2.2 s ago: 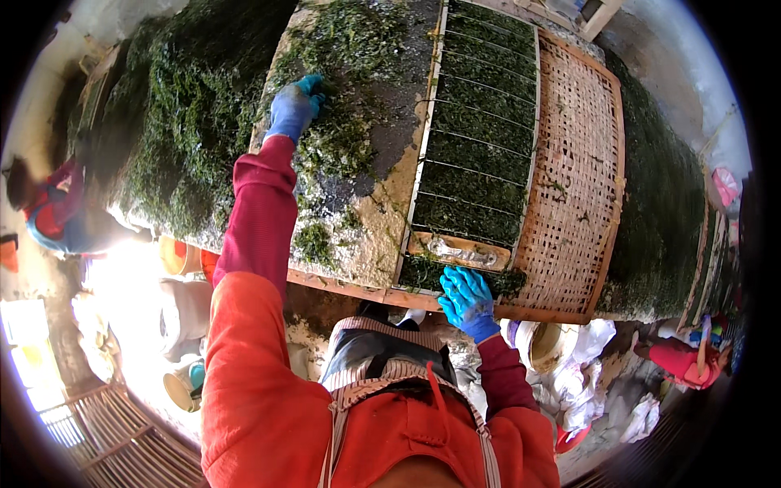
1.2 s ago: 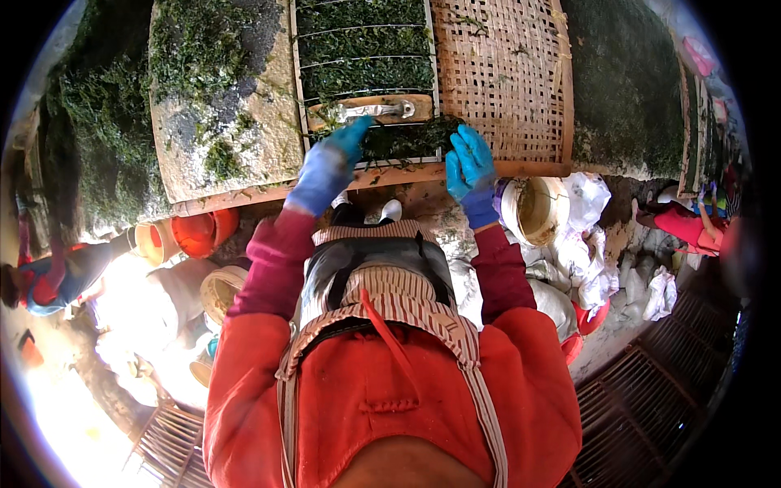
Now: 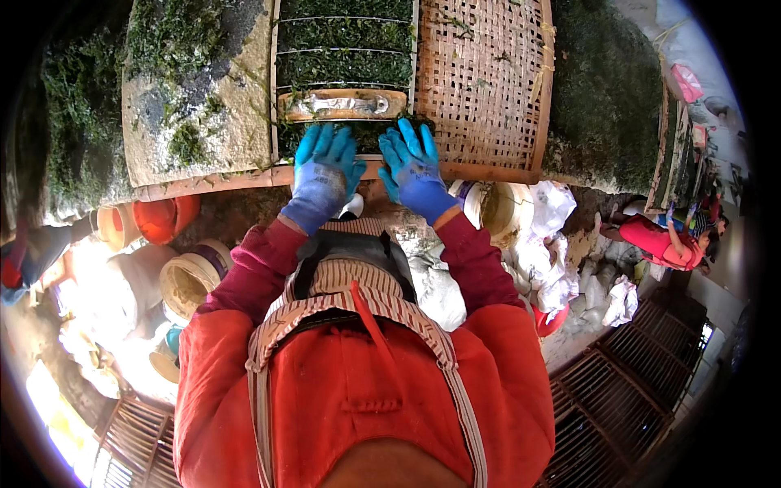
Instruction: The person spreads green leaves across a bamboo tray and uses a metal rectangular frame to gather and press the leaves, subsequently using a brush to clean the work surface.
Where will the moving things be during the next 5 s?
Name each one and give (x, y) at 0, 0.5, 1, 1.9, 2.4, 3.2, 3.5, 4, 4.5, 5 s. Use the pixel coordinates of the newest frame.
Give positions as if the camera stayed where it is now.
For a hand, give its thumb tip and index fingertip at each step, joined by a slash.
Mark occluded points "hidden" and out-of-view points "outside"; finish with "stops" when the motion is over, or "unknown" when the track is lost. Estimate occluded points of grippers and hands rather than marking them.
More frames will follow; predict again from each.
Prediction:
wooden pressing trowel with metal handle: (343, 104) (343, 104) (343, 104) (343, 104) (343, 104) (343, 104) (343, 104) (343, 104) (343, 104) (349, 137)
left hand: (360, 165)/(352, 142) (397, 171)/(394, 148) (296, 156)/(286, 131) (296, 141)/(267, 114) (248, 169)/(239, 149) (307, 171)/(300, 143) (310, 169)/(300, 141) (328, 108)/(327, 96) (323, 108)/(317, 83) (334, 138)/(327, 119)
right hand: (384, 171)/(384, 141) (395, 135)/(396, 118) (390, 164)/(378, 137) (349, 123)/(368, 82) (326, 162)/(304, 148) (325, 178)/(316, 148) (358, 165)/(353, 141) (419, 140)/(425, 121) (334, 120)/(336, 91) (391, 124)/(401, 100)

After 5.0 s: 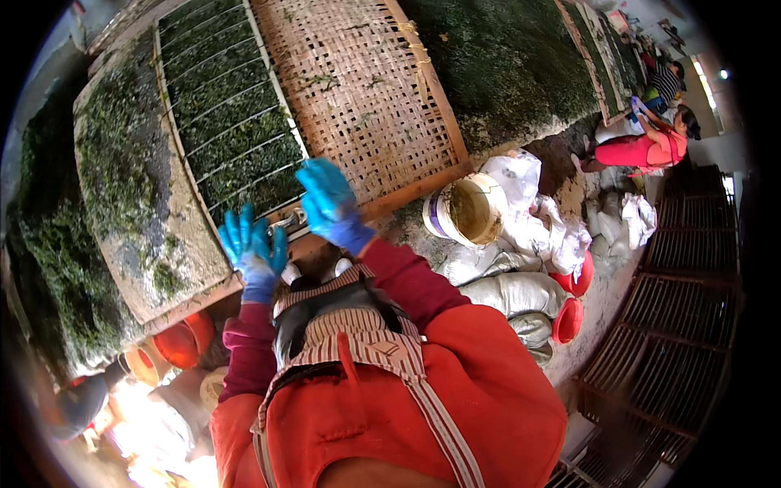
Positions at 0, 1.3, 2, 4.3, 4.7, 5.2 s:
metal rectangular frame with crossbars: (227, 116) (209, 84) (207, 73) (335, 74) (330, 57) (330, 57)
wooden pressing trowel with metal handle: (281, 224) (154, 25) (148, 3) (314, 83) (194, 188) (143, 301)
left hand: (274, 229)/(261, 216) (158, 33)/(162, 28) (154, 7)/outside (304, 90)/(296, 102) (185, 197)/(192, 196) (141, 311)/(144, 307)
right hand: (306, 198)/(301, 176) (353, 243)/(373, 233) (352, 246)/(371, 235) (393, 94)/(399, 86) (308, 147)/(299, 147) (228, 263)/(244, 272)

